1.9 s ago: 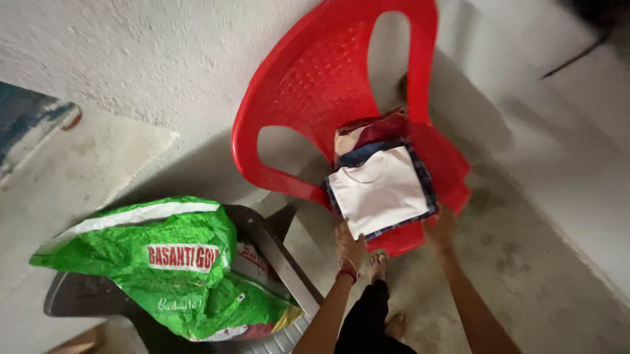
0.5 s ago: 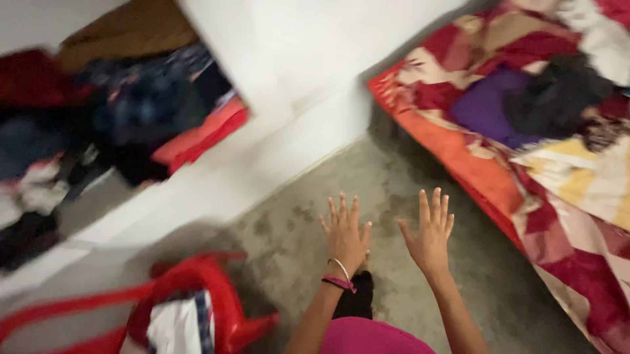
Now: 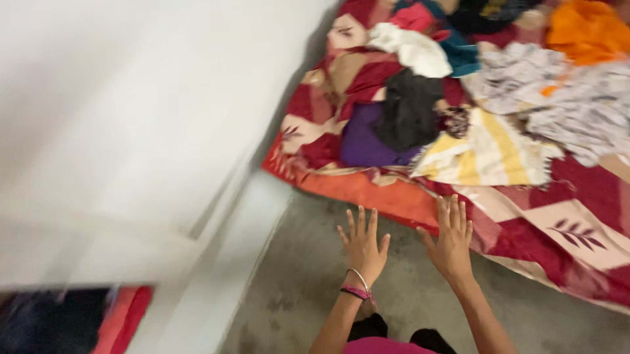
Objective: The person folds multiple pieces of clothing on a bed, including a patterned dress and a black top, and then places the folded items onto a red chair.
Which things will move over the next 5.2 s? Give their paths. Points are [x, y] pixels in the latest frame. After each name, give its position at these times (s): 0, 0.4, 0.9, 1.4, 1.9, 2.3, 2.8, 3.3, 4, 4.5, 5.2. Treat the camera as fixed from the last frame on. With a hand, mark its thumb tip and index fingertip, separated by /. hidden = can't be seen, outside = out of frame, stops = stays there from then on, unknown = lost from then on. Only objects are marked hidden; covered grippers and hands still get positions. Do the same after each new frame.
white floral patterned dress: [561, 98] [561, 98] [561, 98] [561, 98] [561, 98] [590, 43] [627, 47] outside outside outside outside
left hand: [387, 236]/[373, 209] [460, 240]/[456, 212] [536, 232]/[531, 203] [526, 182]/[516, 160] [470, 156]/[459, 153] [483, 156]/[485, 159] [492, 158]/[476, 156] [530, 177]/[536, 177] outside [598, 171]/[597, 169] [603, 159]/[606, 163]
right hand: [419, 228]/[443, 198] [494, 251]/[535, 232] [565, 233]/[607, 212] [544, 195]/[572, 176] [491, 163]/[504, 146] [493, 153]/[496, 149] [545, 180]/[539, 167] [626, 222]/[624, 199] [605, 241]/[614, 227] outside outside

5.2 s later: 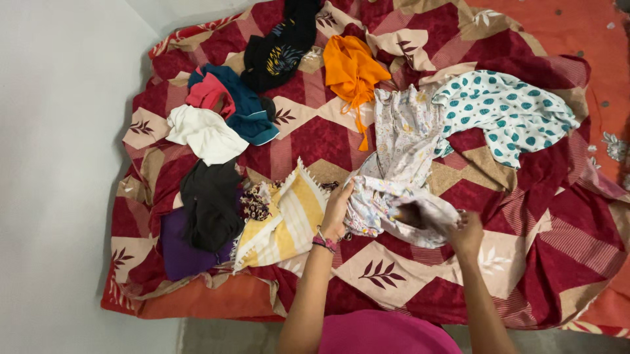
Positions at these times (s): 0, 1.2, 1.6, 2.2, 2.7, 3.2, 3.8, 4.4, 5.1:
white floral patterned dress: [399, 177] [439, 198] [517, 202] [536, 207] [536, 207] [506, 192] [496, 198] [492, 208] [464, 194]
left hand: [351, 182]/[361, 179] [438, 166]/[445, 161] [605, 169]/[608, 168] [586, 229]/[567, 213] [462, 225]/[451, 222] [416, 236]/[415, 241] [389, 226]/[384, 223] [401, 229]/[387, 223] [400, 186]/[391, 179]
right hand: [449, 219]/[466, 212] [531, 253]/[520, 251] outside/[627, 275] [625, 266]/outside [481, 241]/[483, 227] [429, 221]/[431, 214] [418, 262]/[410, 225] [425, 240]/[423, 220] [423, 163]/[433, 137]

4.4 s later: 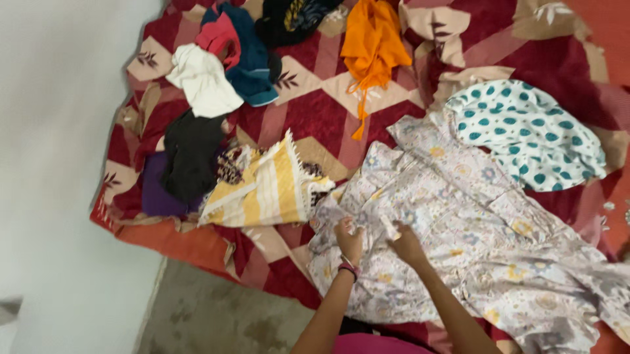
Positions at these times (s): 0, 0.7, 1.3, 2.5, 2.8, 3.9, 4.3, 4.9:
white floral patterned dress: [463, 236] [444, 208] [441, 224] [421, 202] [425, 197] [423, 197] [411, 196] [393, 191]
left hand: [362, 225]/[350, 216] [383, 178]/[376, 167] [399, 173]/[393, 163] [327, 219]/[312, 208] [364, 231]/[361, 224] [371, 213]/[360, 203] [342, 198]/[341, 200] [299, 227]/[291, 226]
right hand: [383, 243]/[390, 222] [418, 159]/[442, 131] [434, 169]/[425, 166] [349, 208]/[348, 193] [349, 199]/[364, 175] [371, 187]/[373, 173] [366, 159]/[371, 157] [334, 221]/[339, 202]

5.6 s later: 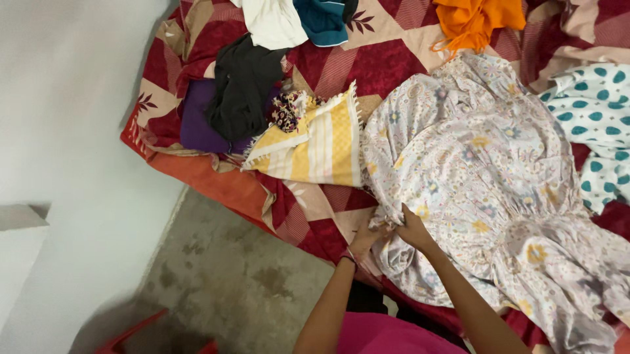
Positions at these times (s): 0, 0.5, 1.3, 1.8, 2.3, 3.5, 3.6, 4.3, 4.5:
white floral patterned dress: [482, 192] [483, 204] [455, 201] [458, 186] [454, 178] [428, 180] [433, 186] [462, 219] [465, 220]
left hand: [387, 228]/[381, 211] [329, 251]/[330, 241] [322, 254]/[320, 247] [347, 219]/[346, 203] [320, 204]/[315, 199] [331, 229]/[332, 222] [316, 225]/[312, 228] [373, 297]/[379, 306] [381, 301]/[388, 304]
right hand: [392, 224]/[400, 203] [371, 280]/[377, 241] [357, 261]/[363, 252] [368, 204]/[369, 194] [346, 174]/[343, 170] [333, 179]/[332, 171] [335, 186]/[330, 172] [413, 314]/[422, 309] [431, 303]/[436, 310]

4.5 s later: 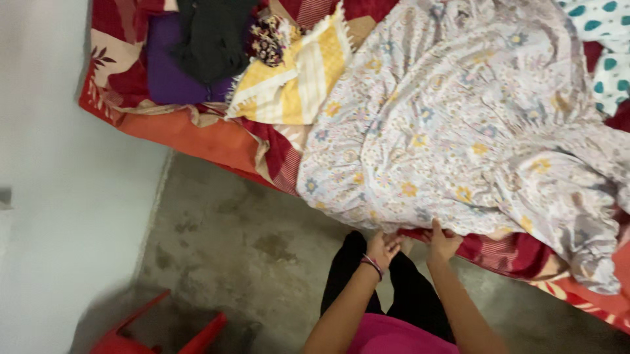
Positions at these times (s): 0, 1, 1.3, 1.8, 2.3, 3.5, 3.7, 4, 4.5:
white floral patterned dress: [458, 128] [471, 117] [469, 108] [468, 91] [457, 101] [455, 85] stops
left hand: [382, 226]/[389, 228] [344, 223]/[348, 208] [314, 194]/[293, 191] [337, 80]/[314, 75] [310, 144]/[289, 159] [428, 34]/[423, 25] [461, 5]/outside outside outside/[386, 5]
right hand: [431, 216]/[436, 223] [416, 212]/[411, 208] [427, 189]/[424, 190] [443, 140]/[433, 144] [375, 172]/[375, 147] [510, 27]/[521, 15] [506, 8]/outside [500, 5]/outside [458, 40]/[454, 19]

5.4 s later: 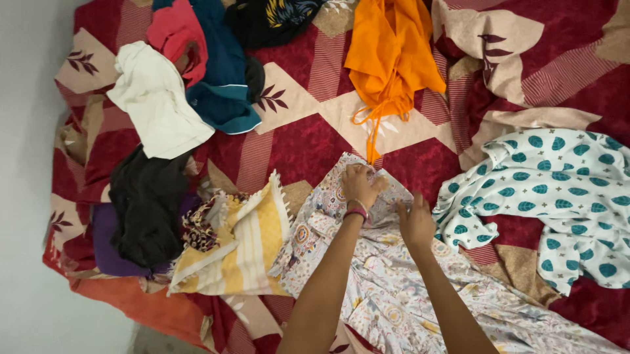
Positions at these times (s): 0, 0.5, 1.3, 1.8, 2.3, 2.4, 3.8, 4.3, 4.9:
white floral patterned dress: [399, 275] [397, 266] [384, 251] [390, 262] [415, 299] [418, 301] [400, 298] [434, 314] [437, 307]
left hand: [379, 176]/[369, 170] [347, 150]/[343, 156] [338, 171]/[329, 164] [339, 173]/[331, 164] [342, 201]/[335, 195] [322, 208]/[316, 207] [319, 223]/[320, 220] [345, 250]/[335, 225] [344, 243]/[358, 219]
right hand: [401, 205]/[414, 193] [376, 165]/[377, 159] [360, 154]/[360, 139] [383, 193]/[390, 179] [372, 253]/[370, 224] [370, 260]/[364, 232] [347, 194]/[346, 191] [353, 273]/[367, 248] [363, 251]/[363, 224]

